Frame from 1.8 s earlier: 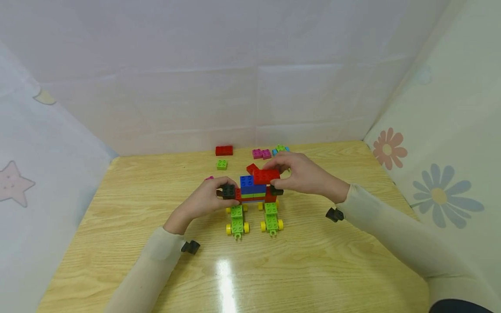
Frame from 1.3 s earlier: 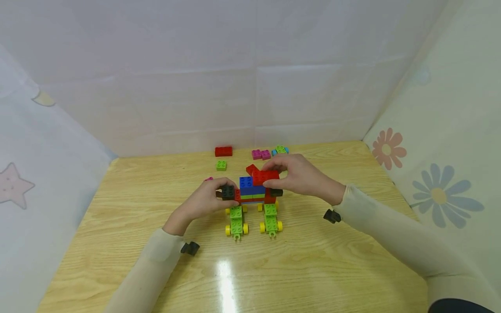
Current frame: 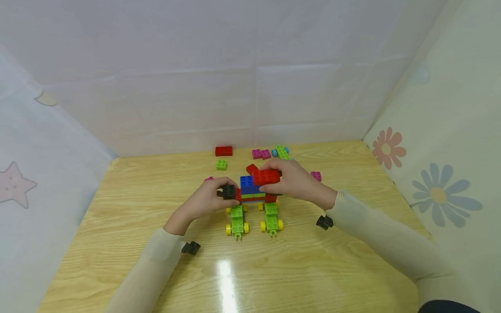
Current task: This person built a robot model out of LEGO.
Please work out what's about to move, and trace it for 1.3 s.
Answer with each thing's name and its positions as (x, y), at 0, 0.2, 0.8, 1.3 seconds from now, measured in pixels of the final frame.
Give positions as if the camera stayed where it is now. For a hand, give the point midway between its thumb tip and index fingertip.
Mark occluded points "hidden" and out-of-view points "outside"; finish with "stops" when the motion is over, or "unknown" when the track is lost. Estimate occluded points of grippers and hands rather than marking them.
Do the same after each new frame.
multicolored LEGO robot model with yellow wheels: (253, 201) (254, 201) (269, 201) (277, 200)
red rectangular LEGO brick: (266, 177) (267, 177) (285, 177) (294, 177)
left hand: (233, 197) (232, 197) (234, 189) (241, 171)
right hand: (253, 180) (254, 180) (271, 181) (279, 182)

